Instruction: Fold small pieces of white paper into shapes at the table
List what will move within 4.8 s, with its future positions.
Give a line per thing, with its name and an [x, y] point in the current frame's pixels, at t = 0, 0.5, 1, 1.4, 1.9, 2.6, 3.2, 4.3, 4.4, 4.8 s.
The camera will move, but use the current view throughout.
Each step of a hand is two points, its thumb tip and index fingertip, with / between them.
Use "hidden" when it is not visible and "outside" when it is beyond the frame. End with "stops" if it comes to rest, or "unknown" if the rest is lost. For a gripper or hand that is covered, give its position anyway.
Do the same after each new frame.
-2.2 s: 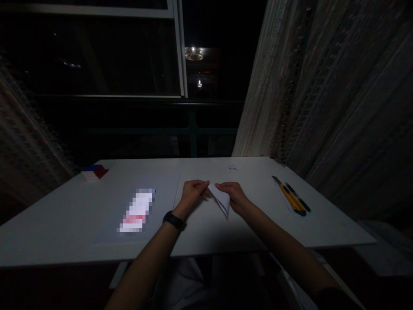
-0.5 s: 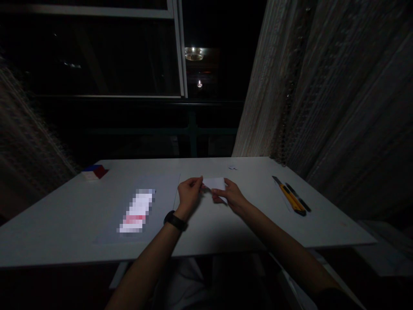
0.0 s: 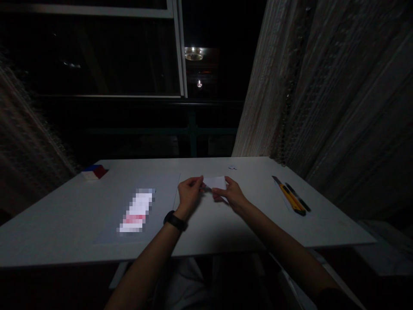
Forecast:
left hand: [203, 177]/[204, 182] [209, 181]/[206, 177] stops

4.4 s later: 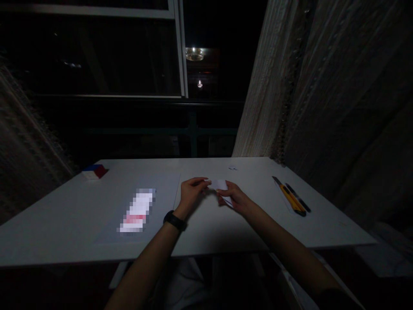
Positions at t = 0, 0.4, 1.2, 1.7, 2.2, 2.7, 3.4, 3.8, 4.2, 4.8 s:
left hand: [211, 182]/[208, 180] [210, 182]/[208, 181] [208, 180]/[208, 180] [200, 175]/[201, 176] [211, 183]/[211, 181] stops
right hand: [217, 193]/[216, 186] [217, 193]/[217, 186] [218, 193]/[217, 186] [217, 193]/[218, 183] [215, 193]/[217, 181] [217, 186]/[219, 182] [221, 182]/[227, 185] [222, 182]/[227, 184] [224, 183]/[229, 184] [222, 182]/[226, 185]

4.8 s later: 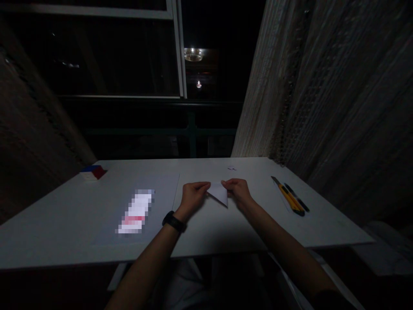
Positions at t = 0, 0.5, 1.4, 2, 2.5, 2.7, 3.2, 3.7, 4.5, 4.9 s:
folded white paper triangle: [219, 193] [218, 191] [217, 189] [217, 186] [219, 184] [218, 184] [217, 183] [212, 202] [210, 206] [209, 209]
left hand: [210, 185]/[211, 184] [208, 185]/[207, 184] [208, 184]/[207, 183] [210, 183]/[207, 178] [208, 182]/[206, 179] [208, 182]/[206, 179] [205, 178]/[204, 179] [210, 185]/[209, 194] [213, 189]/[206, 197] [216, 195]/[209, 202]
right hand: [221, 182]/[225, 186] [219, 186]/[223, 190] [219, 186]/[224, 192] [221, 184]/[223, 189] [224, 184]/[221, 184] [225, 184]/[222, 184] [224, 183]/[222, 184] [217, 196]/[222, 200] [215, 198]/[221, 202] [214, 201]/[218, 205]

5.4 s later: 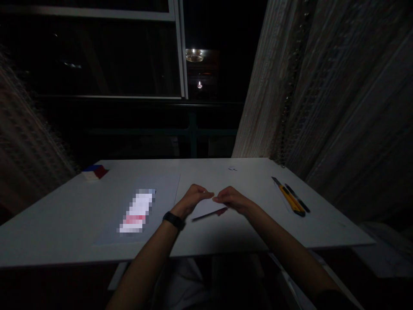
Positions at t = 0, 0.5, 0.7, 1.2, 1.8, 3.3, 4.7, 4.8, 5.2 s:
folded white paper triangle: [208, 208] [207, 208] [206, 208] [204, 206] [203, 205] [206, 205] [207, 202] stops
left hand: [215, 194]/[209, 200] [215, 195]/[207, 200] [215, 195]/[206, 200] [212, 193]/[204, 199] [210, 192]/[204, 198] [212, 191]/[209, 195] [210, 188]/[205, 195] [210, 187]/[204, 193] [207, 185]/[203, 192]
right hand: [214, 200]/[219, 205] [214, 203]/[219, 205] [214, 203]/[218, 206] [213, 201]/[218, 206] [214, 200]/[219, 206] [212, 194]/[215, 198] [220, 198]/[219, 201] [225, 197]/[223, 201] [227, 185]/[225, 188]

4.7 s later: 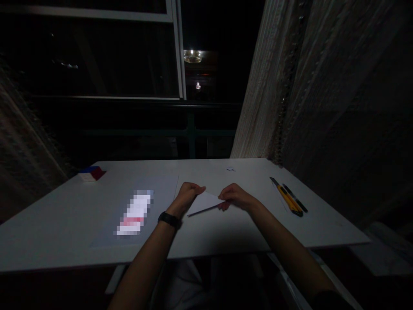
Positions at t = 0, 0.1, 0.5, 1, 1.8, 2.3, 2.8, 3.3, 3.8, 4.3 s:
folded white paper triangle: [205, 202] [205, 202] [206, 199] [208, 210] [216, 213] [216, 212] [220, 209] [227, 199] [211, 200] [212, 206]
left hand: [209, 188]/[203, 195] [208, 187]/[202, 194] [206, 185]/[202, 193] [213, 197]/[211, 200] [215, 202]/[213, 205] [215, 201]/[213, 203] [214, 199]/[213, 201] [210, 194]/[210, 195] [209, 186]/[206, 194] [213, 191]/[207, 198]
right hand: [219, 199]/[218, 202] [223, 198]/[222, 201] [226, 185]/[223, 188] [214, 197]/[218, 201] [215, 199]/[219, 201] [216, 197]/[219, 199] [220, 193]/[224, 196] [227, 184]/[232, 188] [217, 192]/[217, 195] [215, 197]/[214, 198]

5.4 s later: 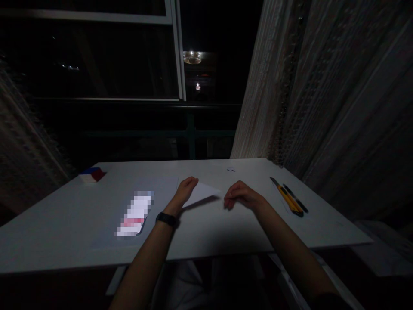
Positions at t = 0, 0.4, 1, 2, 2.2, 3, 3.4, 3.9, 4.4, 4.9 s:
folded white paper triangle: [201, 194] [210, 202] [216, 202] [215, 208] [215, 209] [217, 209] [220, 207] [228, 198] [234, 191] [214, 198]
left hand: [200, 180]/[195, 187] [212, 187]/[207, 195] [215, 197]/[209, 203] [214, 197]/[214, 199] [215, 197]/[214, 200] [215, 197]/[213, 201] [215, 199]/[212, 203] [215, 198]/[215, 203] [210, 191]/[210, 194] [214, 191]/[205, 200]
right hand: [229, 195]/[226, 198] [214, 195]/[216, 198] [214, 190]/[215, 192] [212, 192]/[217, 197] [213, 194]/[218, 198] [212, 193]/[218, 199] [215, 190]/[220, 196] [225, 182]/[230, 187] [232, 176]/[237, 183] [215, 189]/[219, 195]

